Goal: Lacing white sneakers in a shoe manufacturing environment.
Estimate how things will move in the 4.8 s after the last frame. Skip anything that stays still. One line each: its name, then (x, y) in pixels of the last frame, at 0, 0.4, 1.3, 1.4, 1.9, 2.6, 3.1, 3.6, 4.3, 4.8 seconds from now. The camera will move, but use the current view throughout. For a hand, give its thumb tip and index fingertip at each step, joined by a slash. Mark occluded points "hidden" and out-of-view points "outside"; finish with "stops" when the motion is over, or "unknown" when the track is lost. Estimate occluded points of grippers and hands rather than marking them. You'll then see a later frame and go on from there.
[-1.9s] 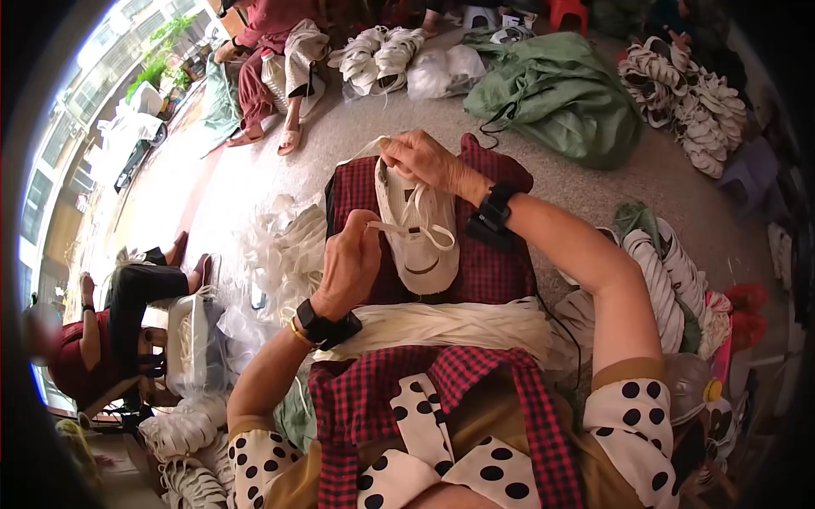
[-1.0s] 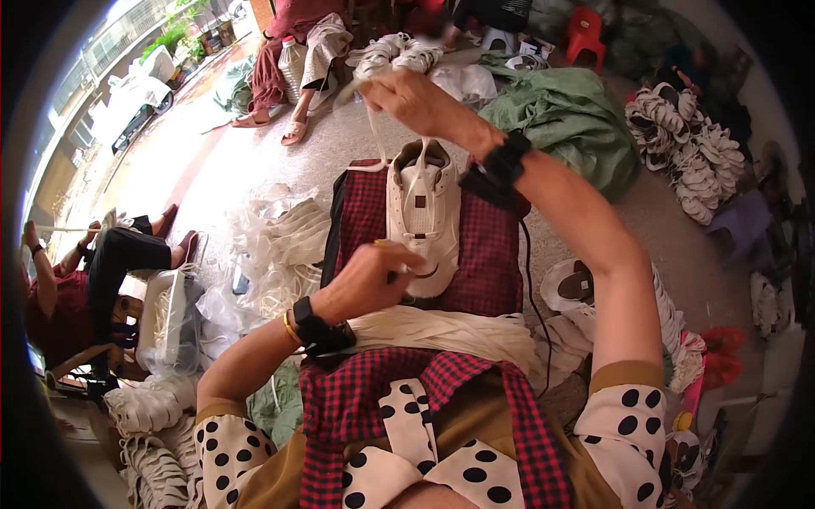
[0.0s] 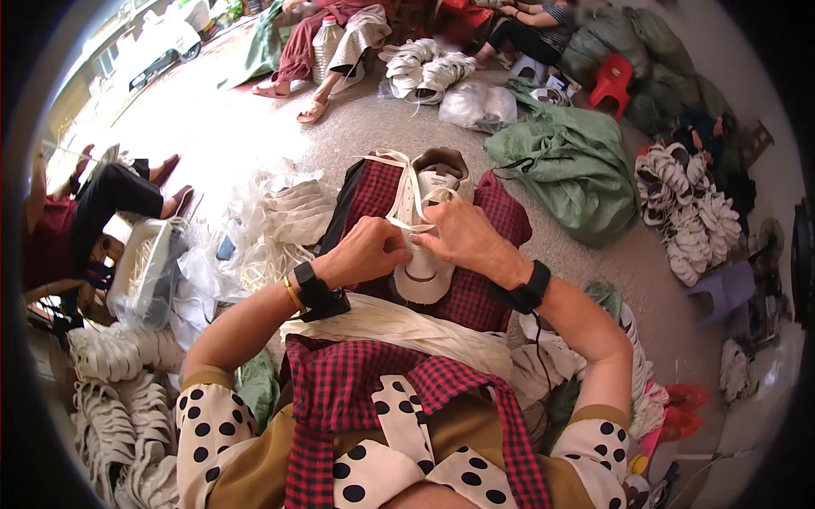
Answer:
flat white shoelace: (410, 210) (416, 209) (453, 201) (460, 199) (340, 162) (487, 172) (438, 214) (429, 230) (430, 230) (444, 239)
left hand: (406, 253)/(397, 251) (410, 252)/(403, 249) (427, 259)/(408, 252) (422, 249)/(407, 246) (415, 240)/(412, 235) (423, 256)/(432, 239) (297, 136)/(296, 157) (302, 176)/(297, 164) (250, 182)/(267, 173) (90, 176)/(95, 166)
right hand: (419, 241)/(434, 230) (428, 246)/(440, 240) (482, 111)/(479, 119) (463, 93)/(458, 117) (377, 90)/(381, 142) (595, 3)/(592, 34) (668, 113)/(664, 134) (564, 214)/(563, 200) (580, 237)/(576, 232) (729, 273)/(732, 262)

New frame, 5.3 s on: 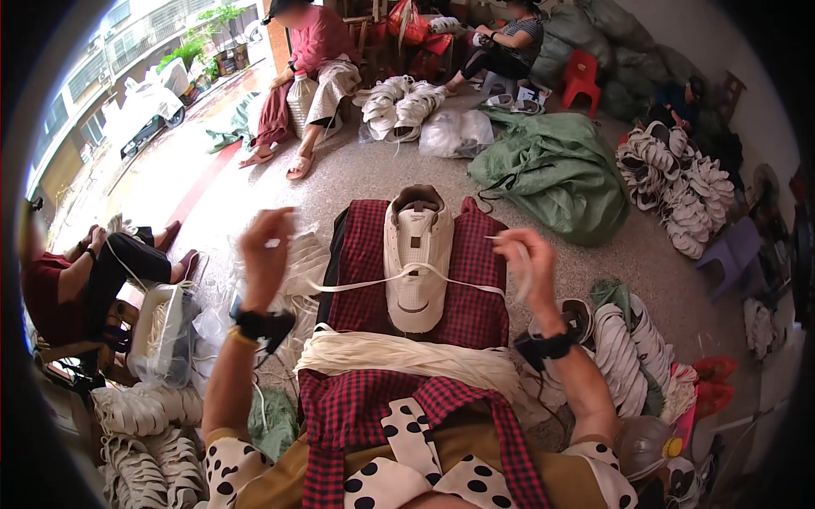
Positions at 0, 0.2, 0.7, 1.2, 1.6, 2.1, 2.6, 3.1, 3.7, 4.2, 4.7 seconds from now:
left hand: (284, 225)/(292, 215) (379, 243)/(381, 242) (374, 267)/(373, 267) (389, 263)/(386, 265) (385, 257)/(380, 259) (389, 260)/(391, 258) (379, 258)/(393, 249) (377, 246)/(384, 248) (421, 229)/(422, 233) (428, 228)/(424, 239) (253, 230)/(258, 223)
right hand: (505, 238)/(501, 235) (445, 254)/(447, 250) (440, 262)/(445, 255) (438, 264)/(438, 257) (438, 264)/(439, 259) (438, 264)/(439, 255) (440, 263)/(429, 249) (439, 256)/(432, 260) (430, 206)/(419, 213) (438, 227)/(430, 220) (549, 194)/(540, 193)

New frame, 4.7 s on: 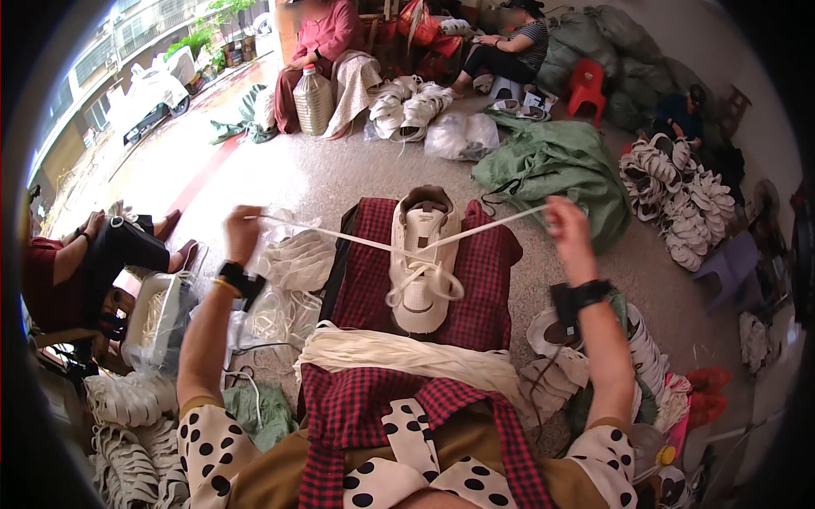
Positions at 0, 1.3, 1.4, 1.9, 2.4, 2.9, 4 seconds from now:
left hand: (260, 220)/(266, 213) (400, 285)/(400, 278) (400, 283)/(399, 275) (350, 235)/(342, 240) (393, 275)/(398, 259) (404, 271)/(403, 261) (383, 258)/(386, 243)
right hand: (556, 204)/(547, 202) (454, 254)/(458, 248) (455, 254)/(459, 249) (449, 266)/(439, 243) (436, 259)/(438, 250) (430, 250)/(443, 250) (488, 237)/(494, 228)

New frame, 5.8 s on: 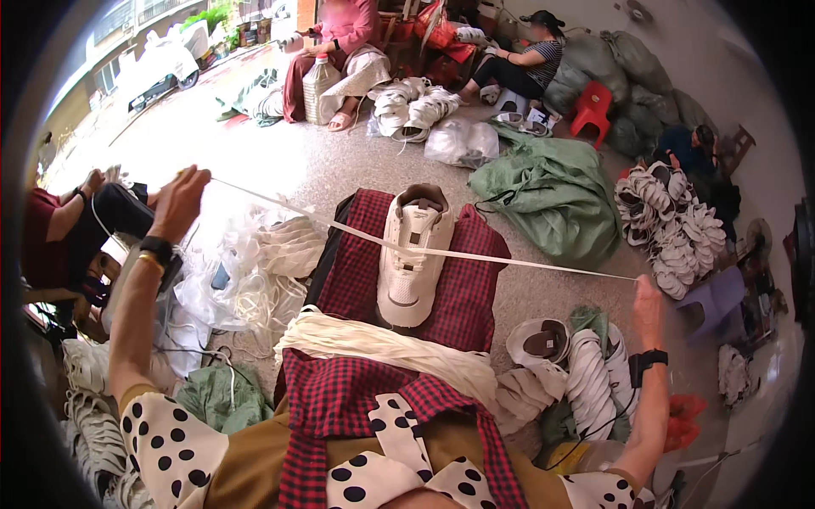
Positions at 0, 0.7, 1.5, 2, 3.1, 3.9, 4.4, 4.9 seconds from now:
flat white shoelace: (410, 251) (412, 254) (410, 257) (410, 256) (418, 251) (416, 253) (425, 259) (402, 252)
left hand: (198, 185)/(206, 178) (259, 184)/(264, 175) (379, 246)/(385, 242) (378, 240)/(384, 237) (385, 240)/(410, 234) (381, 231)/(397, 228) (418, 247)/(420, 246) (308, 184)/(311, 181)
right hand: (639, 284)/(640, 286) (495, 251)/(492, 247) (436, 249)/(438, 247) (443, 249)/(439, 249) (451, 237)/(442, 230) (500, 211)/(499, 205) (436, 257)/(431, 228) (438, 237)/(436, 236)

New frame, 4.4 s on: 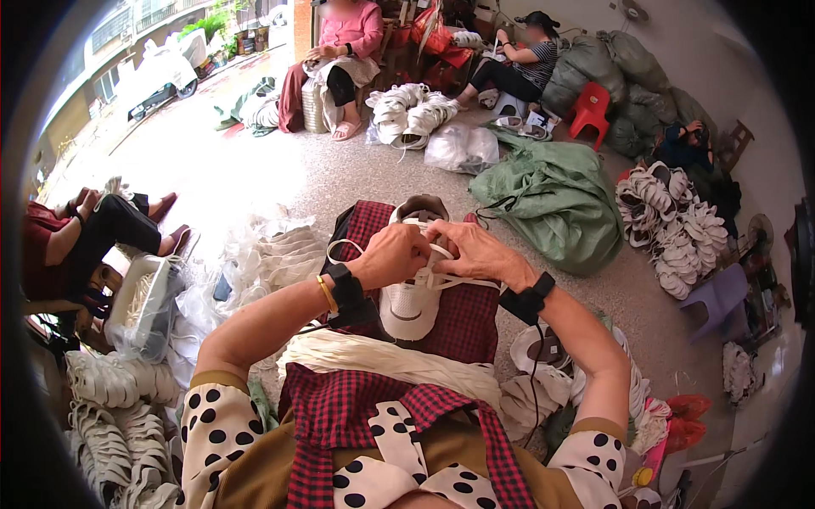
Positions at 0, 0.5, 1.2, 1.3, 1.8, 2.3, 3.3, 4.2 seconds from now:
flat white shoelace: (427, 270) (404, 263) (408, 263) (406, 263) (411, 262) (408, 261) (421, 254) (405, 259)
left hand: (420, 258)/(422, 257) (309, 197)/(312, 193) (363, 249)/(361, 248) (364, 237)/(366, 237) (387, 242)/(380, 243) (356, 232)/(355, 222) (385, 263)/(393, 250) (388, 261)/(387, 252)
right hand: (437, 268)/(433, 239) (439, 248)/(438, 247) (454, 286)/(447, 279) (448, 287)/(444, 281) (448, 255)/(441, 241) (431, 255)/(433, 254) (626, 230)/(622, 239) (411, 265)/(415, 257)

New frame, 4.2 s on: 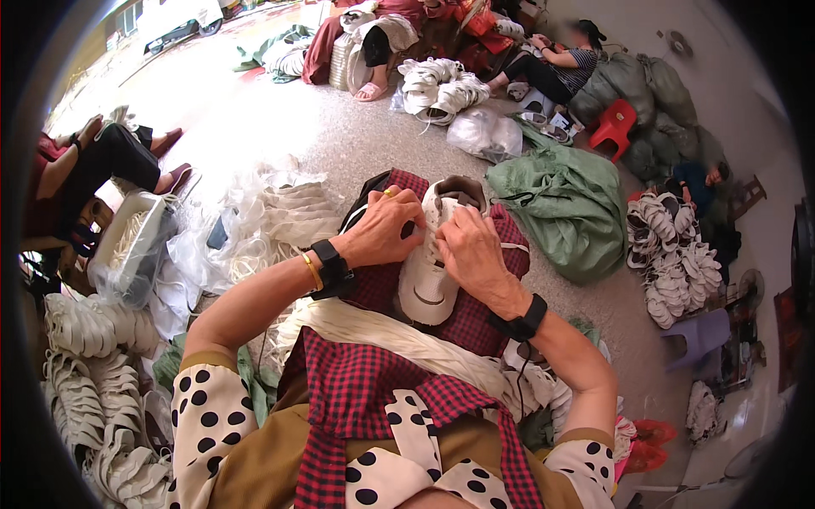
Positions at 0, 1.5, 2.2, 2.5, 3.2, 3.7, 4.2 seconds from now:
left hand: (415, 237)/(417, 228) (420, 232)/(415, 221) (406, 208)/(391, 213) (406, 209)/(394, 213) (410, 189)/(400, 210) (404, 202)/(389, 210) (411, 197)/(396, 202)
right hand: (440, 245)/(445, 238) (531, 234)/(531, 244) (475, 245)/(467, 221) (485, 243)/(484, 241) (510, 256)/(511, 249) (515, 273)/(519, 281) (477, 225)/(471, 219)

